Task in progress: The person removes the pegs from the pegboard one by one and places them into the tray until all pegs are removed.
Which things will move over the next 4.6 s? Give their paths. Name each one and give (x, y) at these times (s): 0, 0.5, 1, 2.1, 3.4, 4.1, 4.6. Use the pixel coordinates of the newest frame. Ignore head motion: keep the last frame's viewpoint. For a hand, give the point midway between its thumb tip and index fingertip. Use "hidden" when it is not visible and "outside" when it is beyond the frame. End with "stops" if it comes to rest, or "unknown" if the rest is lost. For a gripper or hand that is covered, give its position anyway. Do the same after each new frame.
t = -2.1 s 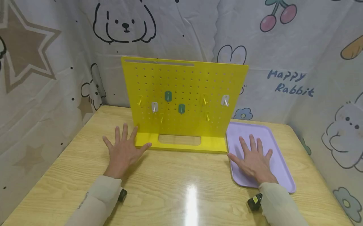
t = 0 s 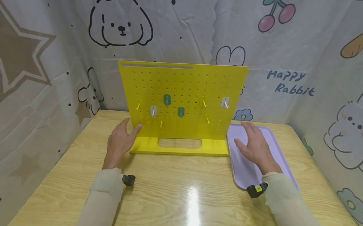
white peg hook: (225, 102) (225, 102) (225, 102) (225, 102) (225, 103) (228, 102) (246, 113)
right hand: (238, 131) (235, 126) (231, 124) (230, 114) (226, 108) (228, 107) (245, 118)

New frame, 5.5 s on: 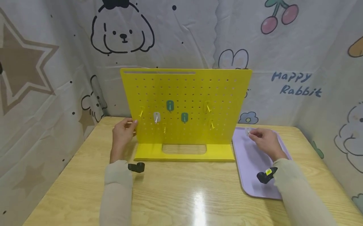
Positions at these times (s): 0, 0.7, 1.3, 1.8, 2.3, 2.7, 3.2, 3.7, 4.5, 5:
white peg hook: (248, 132) (243, 137) (244, 141) stops
yellow peg hook: (212, 124) (212, 124) (212, 124) (212, 124) (212, 124) (212, 124) (212, 125) (215, 123) (239, 124) (250, 128)
right hand: (247, 134) (245, 137) (248, 129) (239, 126) (226, 127) (216, 129) (212, 129) (214, 129) (238, 130) (248, 132)

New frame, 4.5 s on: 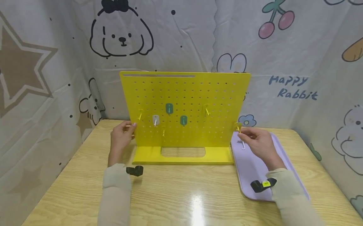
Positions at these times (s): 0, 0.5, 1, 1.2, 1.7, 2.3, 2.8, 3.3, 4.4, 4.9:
yellow peg hook: (238, 127) (249, 130) (250, 135) (250, 136) (249, 138) (247, 142) stops
right hand: (237, 132) (247, 134) (248, 138) (248, 139) (247, 141) (248, 133) (238, 124) (223, 119) (206, 116) (207, 116)

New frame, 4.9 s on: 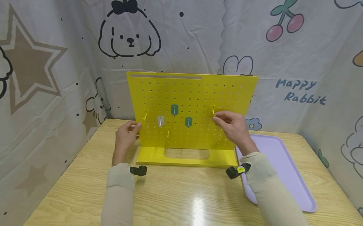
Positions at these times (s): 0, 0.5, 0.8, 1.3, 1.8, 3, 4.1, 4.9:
yellow peg hook: (213, 110) (229, 115) (237, 118) (252, 125) (260, 131) (259, 143) (259, 148) (259, 148)
right hand: (212, 118) (228, 122) (237, 124) (251, 130) (258, 135) (257, 146) (246, 133) (222, 131)

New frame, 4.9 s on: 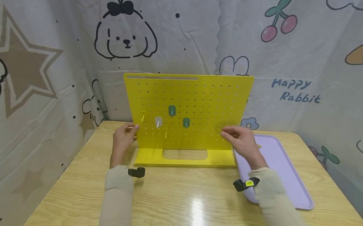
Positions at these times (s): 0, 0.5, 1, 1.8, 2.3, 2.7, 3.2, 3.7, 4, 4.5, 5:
green peg hook: (186, 122) (186, 122) (186, 122) (187, 122) (192, 122) (205, 123) (225, 126) (247, 130) (253, 134) (254, 140) (253, 141)
right hand: (220, 131) (203, 129) (190, 128) (185, 128) (192, 128) (205, 129) (224, 133) (245, 135) (251, 138) (251, 144) (250, 146)

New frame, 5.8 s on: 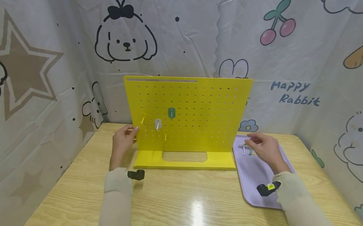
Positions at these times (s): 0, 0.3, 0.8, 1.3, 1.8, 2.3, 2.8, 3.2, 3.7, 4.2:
green peg hook: (171, 113) (171, 113) (171, 113) (171, 113) (171, 113) (171, 113) (172, 112) (172, 112) (185, 117) (208, 124)
right hand: (244, 137) (234, 133) (217, 128) (199, 125) (182, 122) (170, 119) (169, 118) (170, 119) (183, 124) (206, 131)

